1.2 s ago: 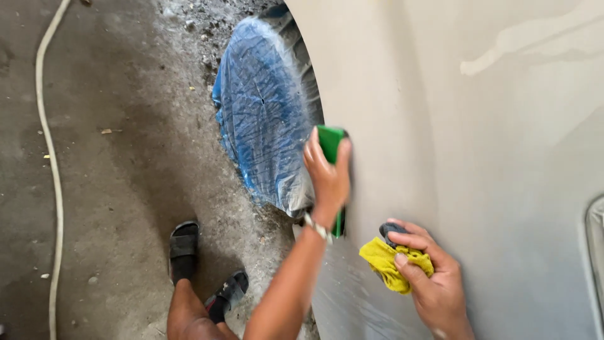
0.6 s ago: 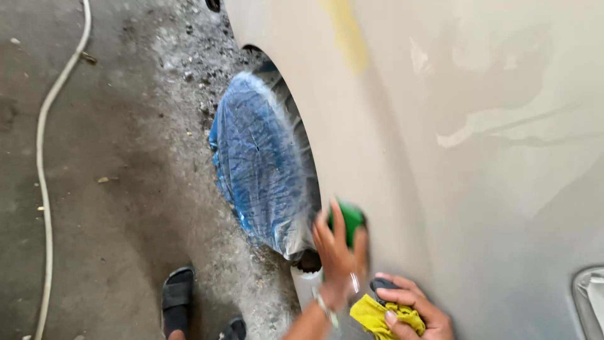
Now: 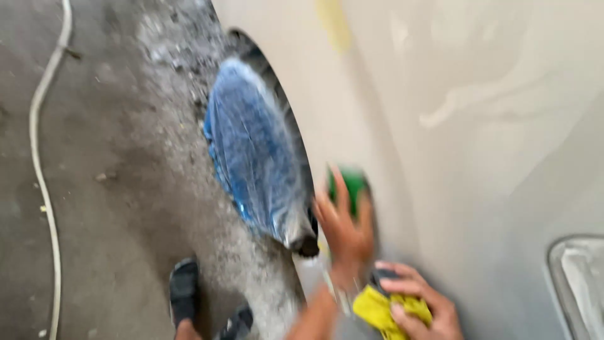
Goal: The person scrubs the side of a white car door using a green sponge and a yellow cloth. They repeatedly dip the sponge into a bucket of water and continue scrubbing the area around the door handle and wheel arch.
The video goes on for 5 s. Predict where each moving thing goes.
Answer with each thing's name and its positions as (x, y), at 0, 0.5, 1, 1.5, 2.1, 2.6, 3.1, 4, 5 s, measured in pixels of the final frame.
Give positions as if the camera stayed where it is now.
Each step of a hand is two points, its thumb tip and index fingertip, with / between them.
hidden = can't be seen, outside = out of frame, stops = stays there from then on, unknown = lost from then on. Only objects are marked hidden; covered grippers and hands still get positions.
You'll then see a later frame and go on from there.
green sanding block: (351, 219) (383, 271) (364, 186) (393, 284) (363, 206) (375, 260) (385, 313) (346, 243) (390, 286)
yellow cloth with gray pad: (390, 306) (426, 331) (421, 327) (421, 337) outside outside outside outside outside
left hand: (364, 194)/(332, 168) (397, 236)/(365, 202) (390, 170)/(362, 141) (405, 246)/(379, 214) (378, 186)/(351, 161) (384, 239)/(360, 211) (395, 280)/(373, 251) (367, 227)/(345, 203) (401, 250)/(380, 221)
right hand: (397, 308)/(386, 290) outside/(431, 322) (429, 329)/(422, 307) (424, 339)/(417, 319) outside/(415, 324) outside outside outside outside

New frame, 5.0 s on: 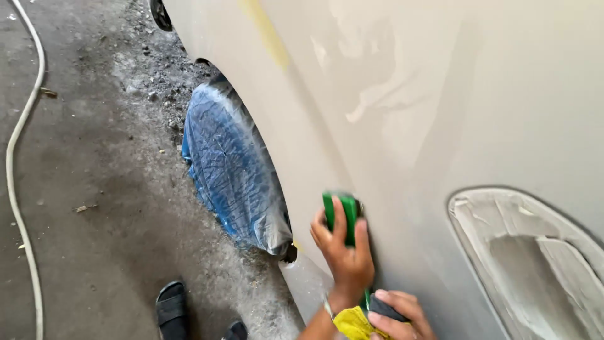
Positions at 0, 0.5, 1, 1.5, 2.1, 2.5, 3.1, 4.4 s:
green sanding block: (350, 247) (295, 137) (296, 138) (312, 193) (270, 135) (267, 117) (316, 233) (278, 105)
yellow cloth with gray pad: (365, 320) (366, 290) (364, 267) (356, 278) (364, 287) (369, 286) (377, 285) hidden
left hand: (357, 210)/(332, 186) (311, 109)/(278, 85) (300, 105)/(271, 83) (318, 151)/(290, 125) (283, 106)/(259, 91) (278, 97)/(253, 78) (327, 209)/(303, 187) (296, 79)/(254, 49)
right hand: (372, 322)/(377, 313) (371, 288)/(372, 280) (368, 270)/(367, 258) (371, 279)/(368, 272) (371, 284)/(372, 276) unknown

